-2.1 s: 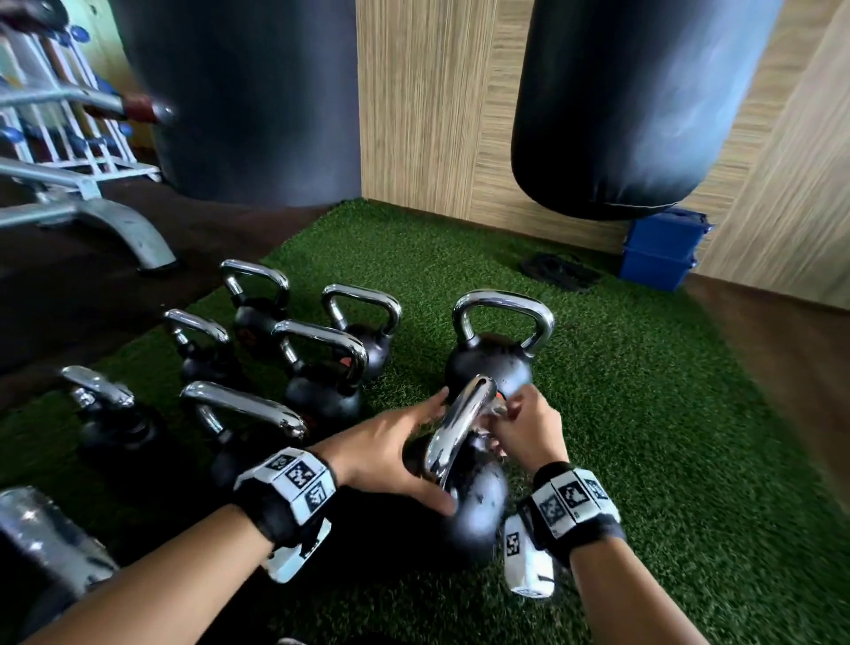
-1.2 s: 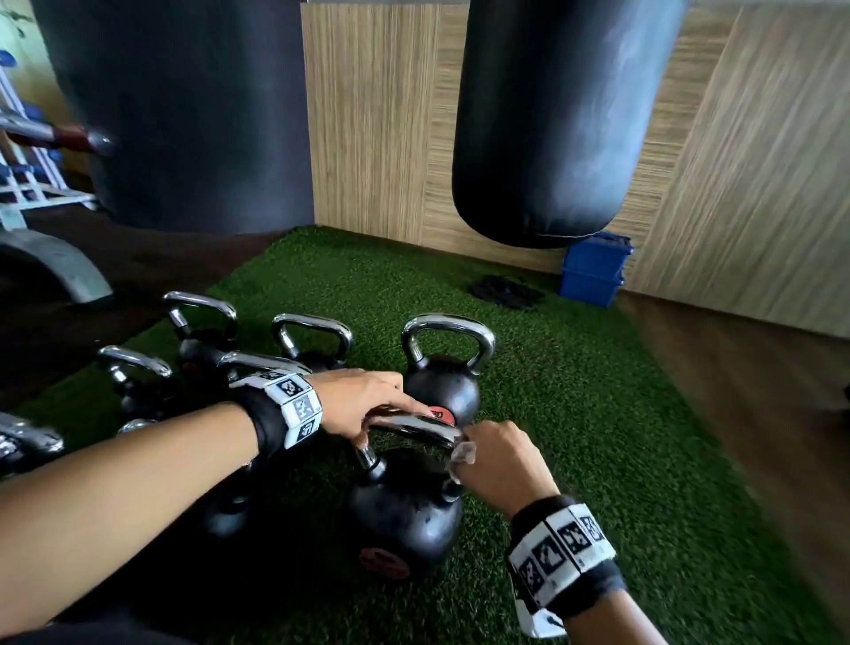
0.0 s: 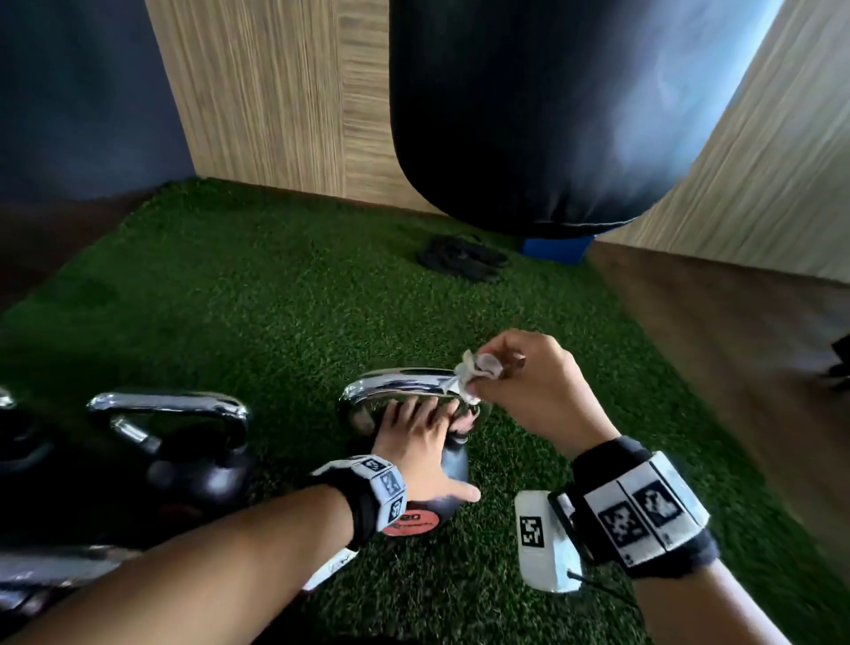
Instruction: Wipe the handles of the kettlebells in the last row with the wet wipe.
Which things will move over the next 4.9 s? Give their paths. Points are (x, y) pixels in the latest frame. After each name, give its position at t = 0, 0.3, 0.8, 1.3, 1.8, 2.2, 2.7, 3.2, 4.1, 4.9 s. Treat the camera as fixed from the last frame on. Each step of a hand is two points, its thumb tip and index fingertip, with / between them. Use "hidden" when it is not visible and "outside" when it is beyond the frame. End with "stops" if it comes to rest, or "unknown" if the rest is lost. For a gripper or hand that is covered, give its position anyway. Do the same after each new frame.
white wet wipe: (473, 372) (447, 364) (435, 373) (481, 394) (496, 407) (471, 455) (450, 441) (406, 366) (363, 371) (343, 406)
left hand: (474, 497)/(450, 403) (468, 484)/(452, 412) (462, 497)/(459, 420) (465, 499)/(460, 421) (460, 498)/(456, 410) (431, 494)/(447, 414) (438, 417)/(462, 417) (393, 374)/(404, 346) (354, 380)/(356, 355) (341, 418)/(339, 397)
right hand: (467, 387)/(479, 368) (451, 368)/(453, 340) (439, 379)/(438, 373) (485, 395)/(484, 399) (499, 423)/(489, 426) (471, 446)/(463, 449) (439, 455)/(470, 438) (489, 412)/(498, 388) (431, 438)/(443, 433) (435, 439)/(444, 439)

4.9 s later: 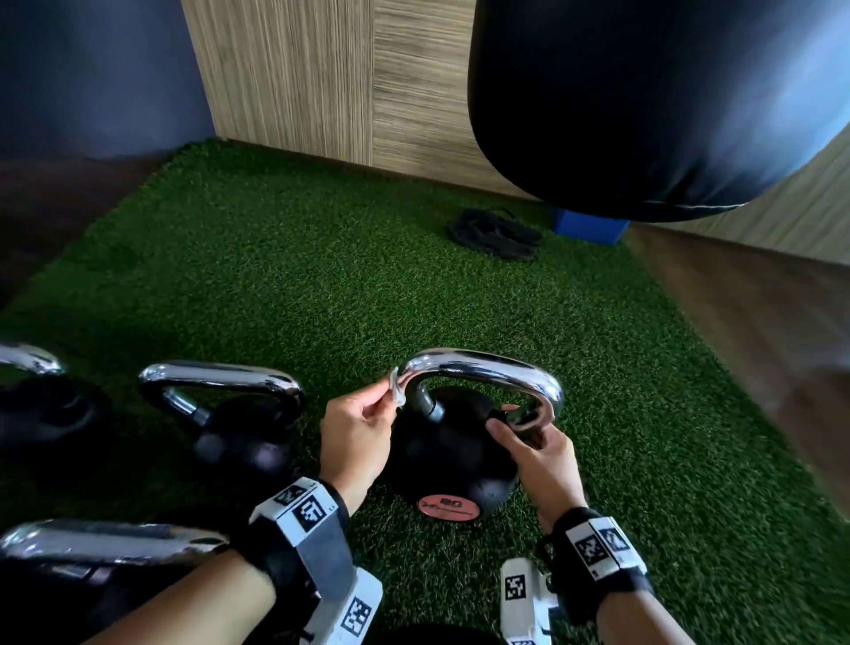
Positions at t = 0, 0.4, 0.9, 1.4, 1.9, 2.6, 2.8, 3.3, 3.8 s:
white wet wipe: (396, 387) (403, 405) (453, 374) (463, 375) (465, 337) (480, 411) (481, 442) (467, 476) (463, 402)
left hand: (394, 399)/(392, 378) (412, 403)/(401, 398) (461, 372)/(450, 382) (466, 375)/(459, 385) (465, 342)/(462, 329) (480, 426)/(473, 407) (479, 460)/(474, 439) (465, 483)/(463, 469) (467, 419)/(456, 395)
right hand: (492, 426)/(499, 425) (483, 429)/(499, 412) (506, 514)/(496, 499) (457, 443)/(475, 403) (458, 443)/(472, 404) (457, 444)/(462, 401) (458, 444)/(460, 410) (456, 441)/(466, 408) (531, 380)/(526, 362)

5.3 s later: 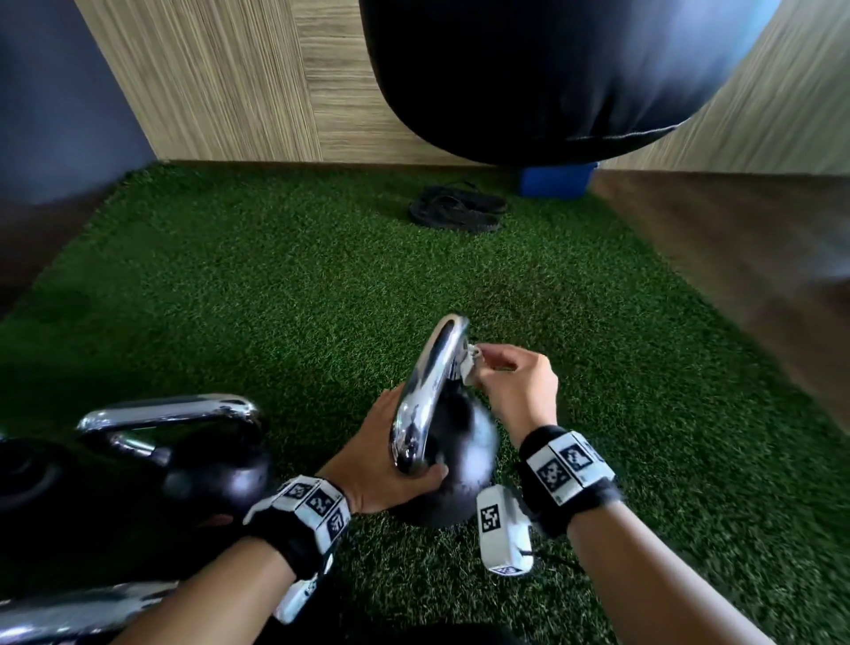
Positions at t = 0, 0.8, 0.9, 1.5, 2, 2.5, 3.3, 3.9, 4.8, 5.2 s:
white wet wipe: (469, 363) (467, 325) (464, 327) (433, 405) (419, 489) (442, 470) (439, 427) (421, 356) (418, 372) (461, 370)
left hand: (446, 473)/(423, 391) (455, 501)/(434, 388) (453, 500)/(440, 394) (460, 493)/(444, 392) (437, 491)/(438, 394) (457, 497)/(441, 382) (453, 494)/(444, 416) (454, 494)/(433, 393) (445, 509)/(446, 393) (421, 426)/(431, 386)
right hand: (471, 364)/(473, 346) (471, 332)/(470, 312) (467, 336)/(465, 314) (437, 414)/(441, 392) (421, 487)/(439, 475) (430, 448)/(426, 446) (418, 418)/(398, 407) (429, 377)/(451, 363) (447, 369)/(464, 366) (457, 349)/(427, 315)

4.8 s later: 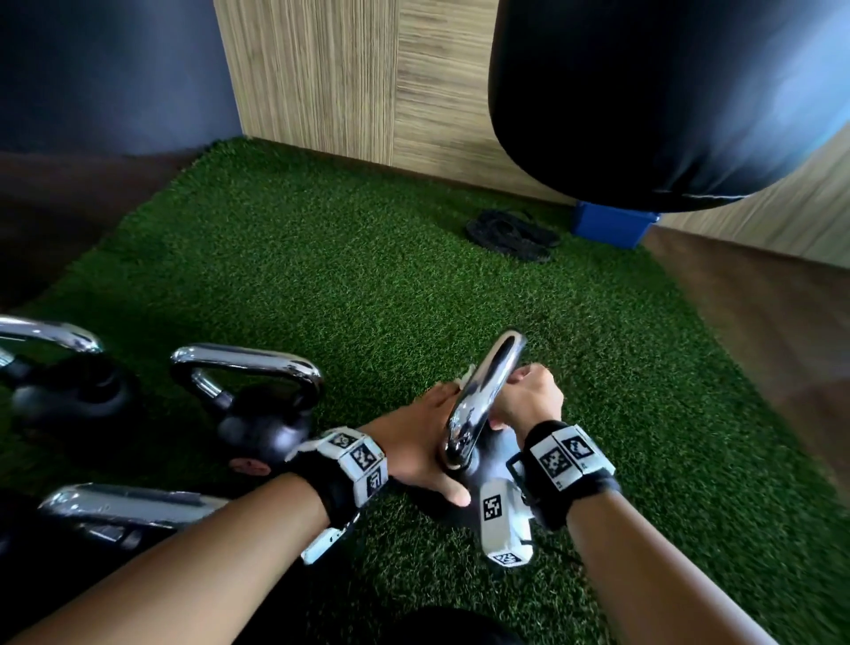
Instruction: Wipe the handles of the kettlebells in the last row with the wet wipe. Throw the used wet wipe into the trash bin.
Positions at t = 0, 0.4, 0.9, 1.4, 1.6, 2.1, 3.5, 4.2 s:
white wet wipe: (466, 376) (510, 382) (527, 394) (534, 406) (587, 382) hidden hidden hidden
left hand: (474, 504)/(492, 401) (472, 423)/(486, 390) (441, 400)/(498, 343) (439, 386)/(452, 338) (414, 342)/(432, 316) unknown
right hand: (493, 380)/(509, 380) (511, 363)/(489, 326) (540, 385)/(537, 361) (558, 389)/(558, 383) (628, 375)/(617, 388) unknown

